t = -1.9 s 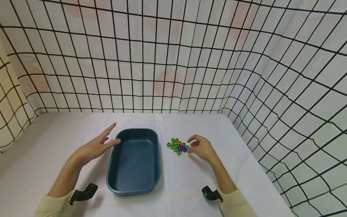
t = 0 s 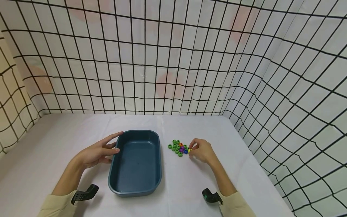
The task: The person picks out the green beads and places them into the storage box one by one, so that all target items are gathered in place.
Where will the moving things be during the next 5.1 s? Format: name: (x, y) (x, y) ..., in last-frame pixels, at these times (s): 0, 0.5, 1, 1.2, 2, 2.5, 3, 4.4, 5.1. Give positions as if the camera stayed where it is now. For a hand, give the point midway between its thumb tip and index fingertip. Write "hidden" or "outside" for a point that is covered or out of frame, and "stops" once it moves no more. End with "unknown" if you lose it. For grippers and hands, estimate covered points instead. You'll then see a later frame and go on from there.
yellow bead: (190, 150) (177, 142) (159, 140) (155, 141) (155, 145) (133, 163) stops
right hand: (191, 151) (179, 143) (161, 140) (157, 141) (156, 145) (156, 144) (164, 139) (191, 148) (191, 149)

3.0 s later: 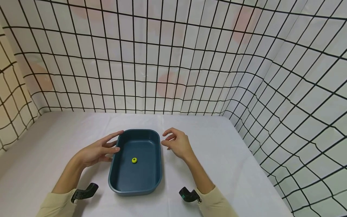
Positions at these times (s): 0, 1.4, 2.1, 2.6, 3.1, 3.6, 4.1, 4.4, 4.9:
green bead: hidden (188, 148) (188, 148) (188, 148) (189, 145) (177, 141) (160, 143) (155, 145) (154, 146)
right hand: (165, 139) (192, 148) (191, 149) (191, 149) (191, 145) (179, 142) (162, 143) (157, 146) (156, 147)

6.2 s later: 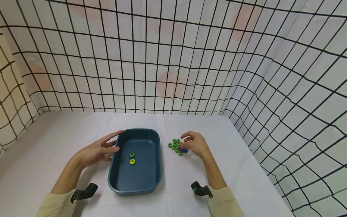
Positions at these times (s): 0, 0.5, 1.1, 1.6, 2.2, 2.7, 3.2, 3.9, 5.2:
blue bead: (185, 151) (185, 149) (186, 150) (185, 147) (176, 141) (163, 140) (156, 143) (155, 145) (153, 154)
right hand: (183, 141) (188, 148) (188, 151) (188, 148) (178, 141) (164, 141) (157, 144) (156, 146) (162, 141)

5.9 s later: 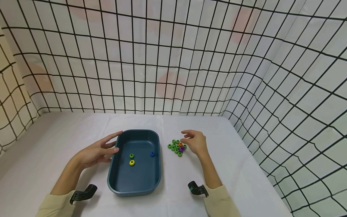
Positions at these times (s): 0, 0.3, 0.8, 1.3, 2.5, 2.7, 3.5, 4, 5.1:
green bead: (185, 146) (185, 146) (185, 146) (184, 146) (186, 142) (184, 139) (165, 140) (152, 148) (150, 151)
right hand: (184, 136) (186, 140) (188, 145) (186, 146) (188, 142) (186, 140) (166, 142) (153, 150) (152, 153)

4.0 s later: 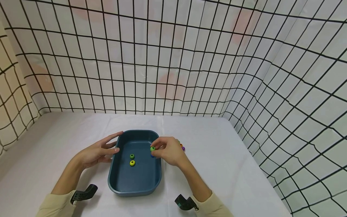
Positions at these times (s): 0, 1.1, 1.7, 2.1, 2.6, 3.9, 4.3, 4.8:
green bead: (153, 148) (151, 151) (151, 152) (151, 152) (150, 153) (151, 168) stops
right hand: (154, 150) (152, 153) (152, 153) (152, 154) (152, 155) (157, 148) (168, 143) (183, 141)

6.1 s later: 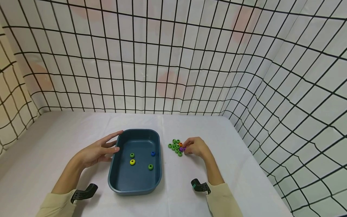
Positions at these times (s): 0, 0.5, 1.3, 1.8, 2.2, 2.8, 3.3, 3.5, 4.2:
purple bead: (184, 148) (183, 145) (172, 142) (162, 143) (154, 147) (150, 151) stops
right hand: (186, 150) (185, 146) (172, 141) (162, 145) (154, 150) (150, 153) stops

